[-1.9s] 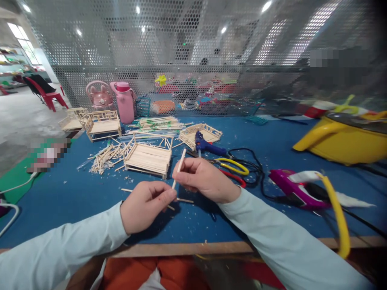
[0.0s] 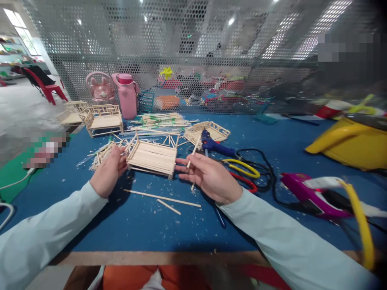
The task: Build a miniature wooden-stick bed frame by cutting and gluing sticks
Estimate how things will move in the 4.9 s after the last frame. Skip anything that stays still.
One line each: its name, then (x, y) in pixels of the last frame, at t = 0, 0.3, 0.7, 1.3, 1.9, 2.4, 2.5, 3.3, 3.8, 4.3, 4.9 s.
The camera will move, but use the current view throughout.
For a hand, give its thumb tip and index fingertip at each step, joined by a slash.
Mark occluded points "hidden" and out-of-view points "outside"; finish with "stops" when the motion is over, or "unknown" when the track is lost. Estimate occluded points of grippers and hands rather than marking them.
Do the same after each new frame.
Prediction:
miniature wooden-stick bed frame: (152, 156) (154, 167) (154, 174) (152, 168) stops
short wooden stick: (194, 151) (190, 148) (198, 138) (187, 151) (183, 153) (182, 153) (181, 152) (181, 152) (181, 152) (193, 140) (174, 188)
left hand: (115, 143)/(128, 148) (109, 168)/(125, 169) (130, 221)/(128, 199) (137, 234)/(137, 224) (138, 235)/(138, 227) (138, 235)/(139, 226) (138, 236)/(139, 226) (139, 236)/(139, 227) (139, 238)/(140, 228) (147, 213)/(139, 205) (169, 209)/(175, 191)
right hand: (187, 156)/(188, 159) (185, 152)/(188, 155) (204, 154)/(200, 154) (200, 162)/(199, 163) (194, 162)/(196, 165) (193, 160)/(194, 164) (192, 160)/(194, 164) (191, 159)/(192, 164) (191, 159)/(193, 163) (203, 150)/(204, 154) (183, 188)/(177, 188)

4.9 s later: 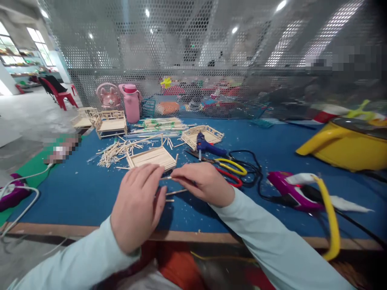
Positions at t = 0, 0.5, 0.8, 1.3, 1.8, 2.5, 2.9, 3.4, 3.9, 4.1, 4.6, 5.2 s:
short wooden stick: (167, 178) (183, 193) (192, 186) (196, 200) (197, 208) (180, 179) (177, 183) (177, 183) (192, 202) (193, 205) (185, 211) (164, 175)
blue-handled cutting pliers: (191, 187) (191, 187) (191, 187) (215, 171) (233, 184) (196, 189) (198, 190) (199, 189) (203, 181) (198, 185) (200, 182) (195, 183)
left hand: (162, 193)/(167, 180) (180, 195)/(177, 208) (190, 187)/(189, 200) (195, 199)/(194, 213) (194, 205)/(189, 219) (181, 180)/(179, 193) (184, 183)/(181, 196) (192, 192)/(179, 205) (190, 206)/(201, 212) (191, 208)/(191, 217) (190, 210)/(172, 218) (168, 167)/(189, 186)
right hand: (175, 179)/(170, 179) (188, 195)/(188, 187) (199, 187)/(207, 194) (252, 194)/(241, 199) (222, 222)/(202, 172) (212, 210)/(189, 175) (206, 208)/(188, 179) (205, 202)/(190, 177) (199, 186)/(208, 172) (201, 187)/(206, 182) (203, 197)/(207, 201) (227, 189)/(217, 204)

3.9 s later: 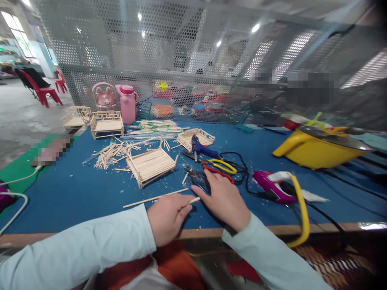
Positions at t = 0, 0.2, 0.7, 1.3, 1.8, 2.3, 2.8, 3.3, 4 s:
short wooden stick: (192, 201) (193, 204) (187, 210) (168, 176) (164, 177) (161, 179) (164, 185) (160, 182) (158, 178)
blue-handled cutting pliers: (200, 180) (195, 185) (196, 182) (197, 183) (182, 185) stops
left hand: (191, 205)/(200, 210) (192, 206)/(191, 215) (191, 209)/(175, 218) (174, 168)/(191, 186) (184, 184)/(184, 192) (192, 187)/(182, 196) (178, 182)/(189, 189) (185, 181)/(176, 196) (186, 181)/(181, 187)
right hand: (196, 186)/(203, 172) (199, 186)/(202, 182) (200, 196)/(203, 200) (227, 187)/(216, 202) (206, 191)/(198, 203) (209, 192)/(204, 205) (210, 191)/(204, 204) (208, 197)/(199, 209) (208, 196)/(200, 208)

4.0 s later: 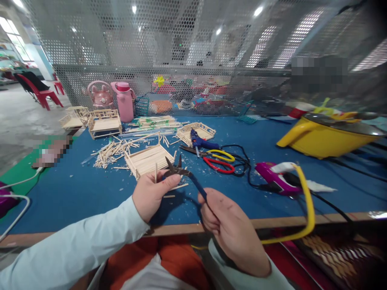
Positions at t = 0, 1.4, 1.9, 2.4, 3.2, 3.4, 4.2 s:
miniature wooden-stick bed frame: (149, 160) (149, 160) (149, 160) (149, 160) (155, 157) (155, 157) (160, 155)
short wooden stick: (156, 174) (130, 273) (88, 221) (67, 195) (121, 161) (134, 156) (196, 133)
blue-handled cutting pliers: (181, 178) (216, 179) (215, 184) (208, 193) stops
left hand: (184, 176)/(179, 182) (147, 217)/(158, 216) unknown
right hand: (207, 190)/(200, 203) (260, 208)/(239, 209) (224, 196)/(220, 188) (189, 173)/(188, 169) (175, 172)/(175, 173) (186, 150)/(181, 147) (193, 139)/(195, 145)

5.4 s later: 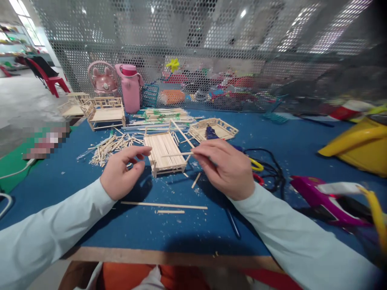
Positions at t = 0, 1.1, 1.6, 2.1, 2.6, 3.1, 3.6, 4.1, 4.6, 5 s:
short wooden stick: (174, 155) (168, 157) (173, 156) (172, 155) (171, 154) (171, 155) (169, 165) (167, 159) stops
left hand: (143, 161)/(151, 151) (156, 160)/(156, 160) (153, 159)/(154, 162) (151, 159)/(154, 161) (151, 158)/(153, 160) (152, 158)/(153, 159) (154, 163)/(154, 158) (156, 168)/(158, 169) (156, 169)/(157, 167) (147, 171)/(150, 164)
right hand: (198, 154)/(193, 152) (188, 156)/(181, 156) (189, 160)/(186, 154) (189, 155)/(183, 153) (188, 154)/(185, 153) (197, 154)/(197, 144) (175, 148)/(166, 148) (156, 162)/(155, 166) (158, 163)/(159, 170) (157, 163)/(156, 168)

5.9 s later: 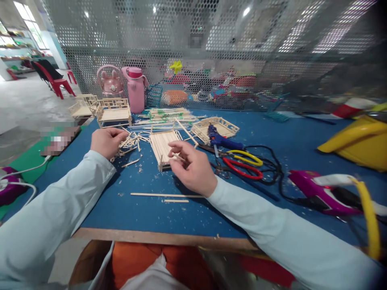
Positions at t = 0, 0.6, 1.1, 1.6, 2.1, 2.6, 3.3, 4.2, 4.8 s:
short wooden stick: (177, 157) (171, 155) (170, 153) (177, 149) stops
left hand: (127, 132)/(125, 138) (158, 158)/(160, 147) (160, 154)/(160, 152) (156, 150)/(157, 153) (157, 151)/(157, 154) (157, 152)/(157, 155) stops
right hand: (172, 160)/(169, 149) (177, 154)/(170, 153) (174, 150)/(172, 153) (222, 129)/(214, 121) (197, 152)/(191, 147) (191, 149)/(189, 149) stops

